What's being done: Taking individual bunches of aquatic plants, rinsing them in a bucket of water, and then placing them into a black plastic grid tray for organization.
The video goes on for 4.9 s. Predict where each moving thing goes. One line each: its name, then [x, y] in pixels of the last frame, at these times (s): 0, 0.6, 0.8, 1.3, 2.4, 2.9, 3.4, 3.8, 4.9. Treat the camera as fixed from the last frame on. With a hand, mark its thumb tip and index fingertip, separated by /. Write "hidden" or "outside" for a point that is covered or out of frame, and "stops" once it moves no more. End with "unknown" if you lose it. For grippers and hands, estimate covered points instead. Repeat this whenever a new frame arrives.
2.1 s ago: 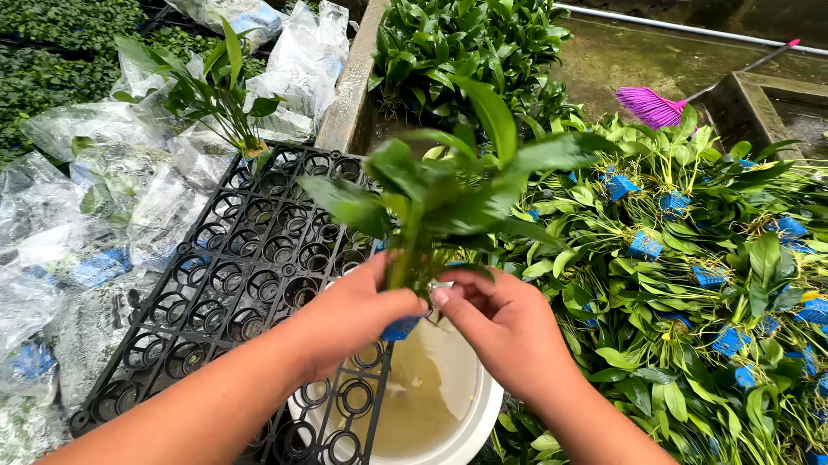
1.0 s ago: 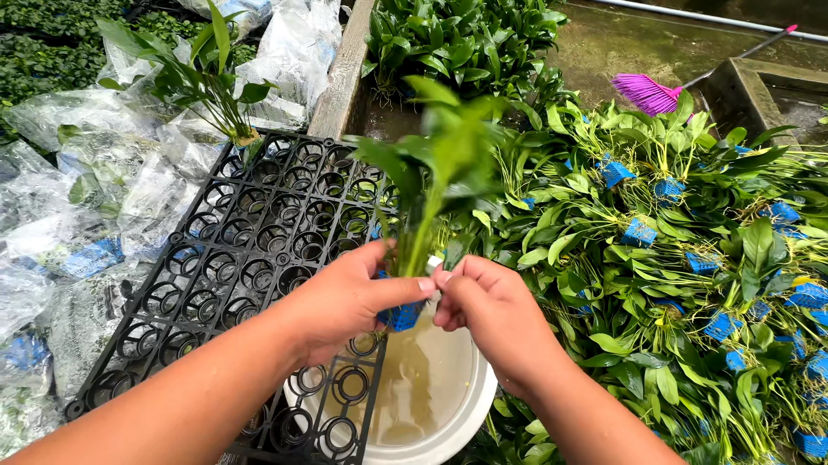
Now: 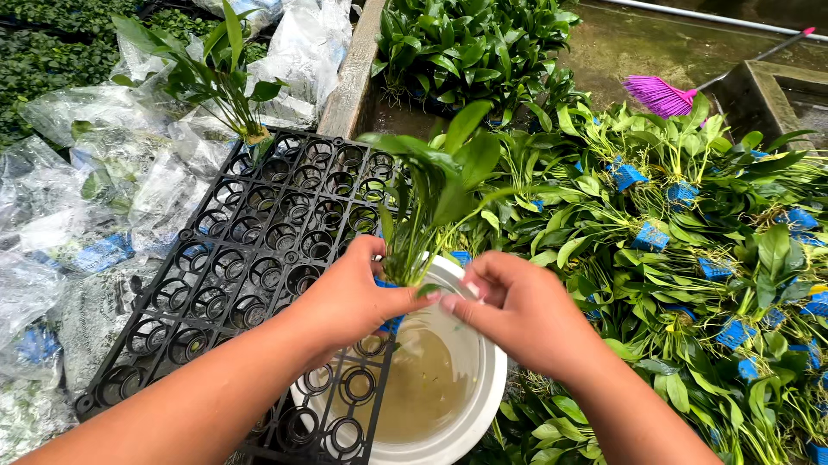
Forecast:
leafy aquatic plant bunch in blue pot: [420, 226] [448, 226] [438, 229] [426, 223] [393, 208] [428, 217] [418, 211] [398, 202] [431, 220]
left hand: [436, 294]/[396, 253] [414, 260]/[408, 238] [419, 261]/[406, 265] [421, 270]/[416, 260] [389, 248]/[385, 243] [432, 278]/[429, 257] [424, 262]/[417, 253] [410, 250]/[402, 242] [427, 274]/[420, 259]
right hand: [444, 302]/[472, 300] [453, 277]/[457, 281] [453, 279]/[461, 276] [444, 283]/[441, 260] [448, 281]/[457, 260] [442, 278]/[439, 283] [442, 274]/[445, 289] [457, 264]/[466, 281] [431, 283]/[442, 296]

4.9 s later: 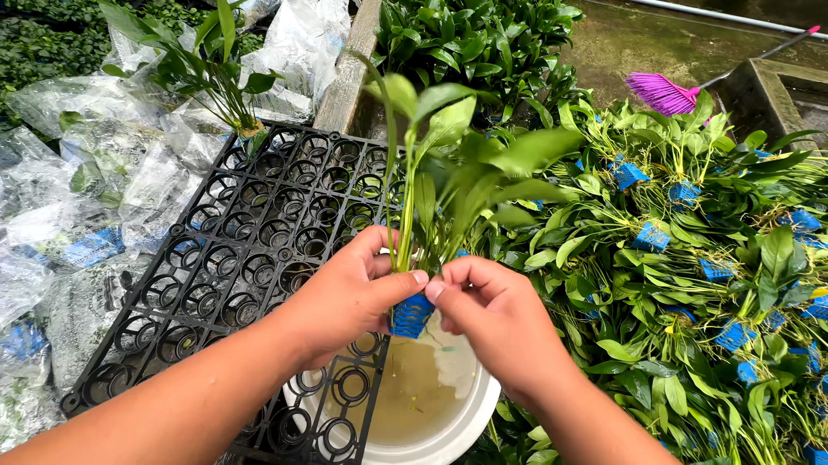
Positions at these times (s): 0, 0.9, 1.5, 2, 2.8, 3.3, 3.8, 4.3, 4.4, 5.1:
leafy aquatic plant bunch in blue pot: [430, 220] [446, 216] [466, 212] [432, 206] [421, 262] [420, 336] [416, 355] [469, 279] [450, 227] [335, 136]
left hand: [425, 276]/[418, 259] [436, 294]/[436, 261] [448, 308]/[445, 268] [427, 272]/[425, 248] [432, 306]/[427, 299] [419, 374]/[405, 378] [417, 419]/[412, 402] [444, 298]/[435, 293] [422, 255]/[409, 252] [281, 170]/[283, 180]
right hand: [429, 285]/[440, 298] [452, 272]/[437, 265] [453, 279]/[450, 287] [462, 266]/[467, 293] [421, 292]/[423, 301] [411, 366]/[426, 367] [412, 390]/[424, 372] [473, 291]/[487, 286] [423, 282]/[424, 269] [301, 168]/[336, 164]

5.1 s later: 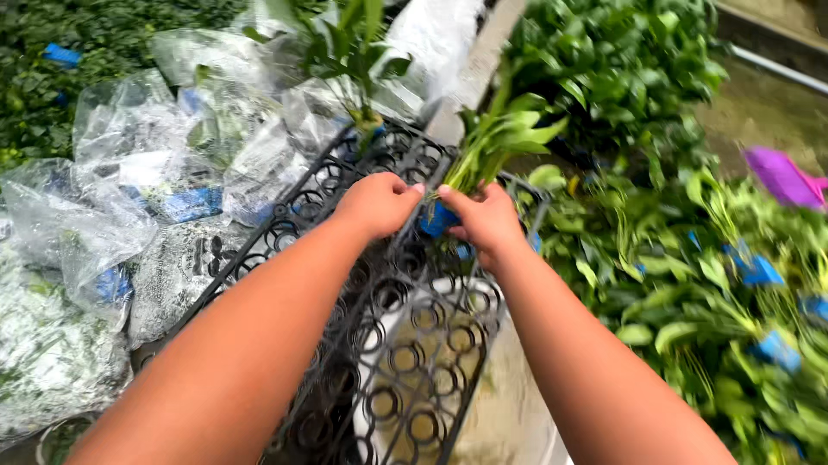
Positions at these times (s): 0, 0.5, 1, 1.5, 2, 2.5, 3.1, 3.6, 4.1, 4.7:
leafy aquatic plant bunch in blue pot: [476, 161] [419, 70] [397, 81] [397, 93] [418, 106] [410, 116] stops
left hand: [418, 187]/[407, 193] [398, 153]/[382, 131] [402, 163]/[388, 142] [417, 184]/[398, 176] [381, 152]/[366, 147] [358, 141]/[354, 146] [551, 369]/[546, 359] [668, 340]/[666, 307] [735, 431]/[715, 400] [758, 396]/[733, 357]
right hand: [434, 188]/[460, 188] [392, 117]/[416, 106] [392, 134]/[409, 111] [397, 156]/[410, 126] [409, 164]/[427, 154] [418, 167]/[434, 143] [606, 300]/[605, 295] [694, 327]/[709, 312] [751, 424]/[755, 408] outside

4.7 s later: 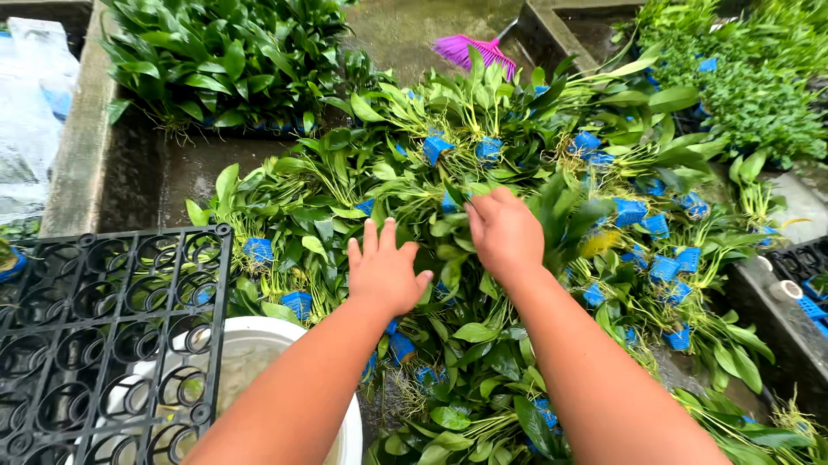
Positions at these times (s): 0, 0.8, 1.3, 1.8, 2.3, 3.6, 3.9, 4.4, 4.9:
leafy aquatic plant bunch in blue pot: [559, 226] [291, 238] outside outside outside outside outside outside outside
left hand: [428, 271]/[411, 248] [298, 225]/[322, 244] outside outside outside outside outside outside outside/[49, 459]
right hand: [467, 211]/[473, 210] [329, 345]/[356, 263] outside/[136, 432] outside outside outside outside outside/[54, 459] outside

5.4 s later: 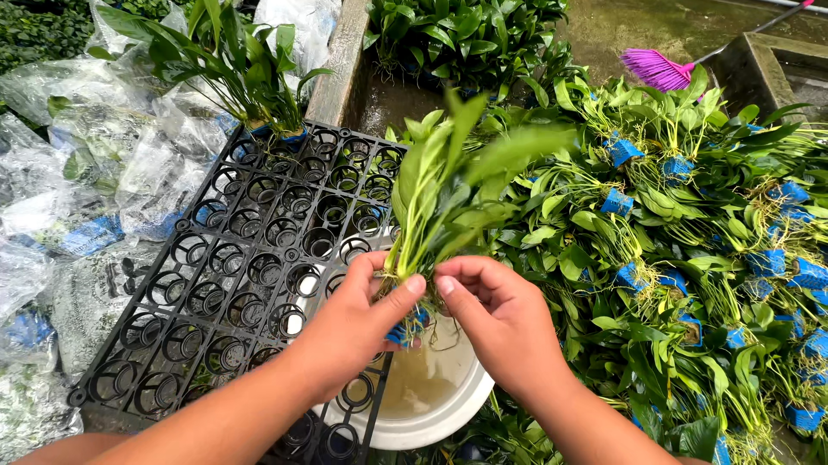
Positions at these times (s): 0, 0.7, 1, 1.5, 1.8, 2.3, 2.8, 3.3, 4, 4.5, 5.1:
leafy aquatic plant bunch in blue pot: [437, 226] [431, 216] [430, 219] [414, 205] [426, 207] [432, 219] [434, 215] [442, 234] [447, 219] [428, 210] [467, 228]
left hand: [418, 281]/[409, 265] [404, 269]/[400, 251] [388, 254]/[409, 249] [364, 239]/[394, 249] [404, 266]/[396, 242] [416, 276]/[413, 264] [415, 276]/[409, 247] [396, 262]/[409, 276] [421, 284]/[411, 255] [401, 264]/[392, 247] [433, 306]/[414, 265]
right hand: [442, 285]/[436, 275] [433, 294]/[430, 291] [440, 291]/[428, 283] [448, 274]/[454, 283] [459, 269]/[457, 260] [439, 287]/[459, 311] [451, 276]/[458, 283] [432, 291]/[428, 298] [458, 270]/[447, 260] [431, 307]/[426, 306] [457, 277]/[440, 270]

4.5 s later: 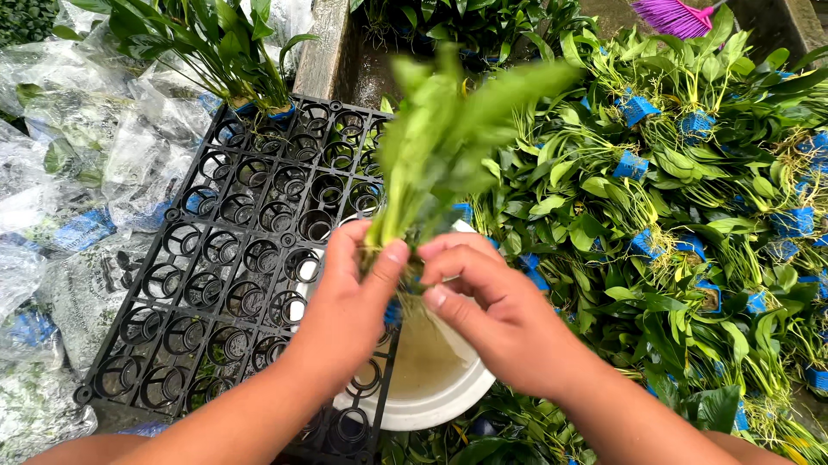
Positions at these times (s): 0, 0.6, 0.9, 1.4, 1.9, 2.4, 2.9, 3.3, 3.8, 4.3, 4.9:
leafy aquatic plant bunch in blue pot: [424, 187] [468, 205] [464, 204] [449, 219] [443, 211] [431, 212] [439, 218] [443, 224] [391, 188] [448, 202] [434, 192]
left hand: [398, 247]/[389, 228] [434, 293]/[413, 248] [422, 286]/[408, 247] [403, 270]/[424, 269] [396, 257]/[400, 256] [389, 247]/[389, 243] [378, 235]/[414, 242] [386, 245]/[430, 318] [361, 219]/[382, 228] [405, 256]/[417, 250] [400, 247]/[404, 235]
right hand: [432, 295]/[427, 293] [459, 259]/[440, 252] [449, 263]/[470, 287] [467, 245]/[474, 227] [472, 239]/[479, 236] [453, 279]/[451, 278] [457, 298]/[448, 289] [454, 315]/[447, 318] [470, 268]/[483, 268] [433, 270]/[434, 277] [450, 256]/[453, 255]

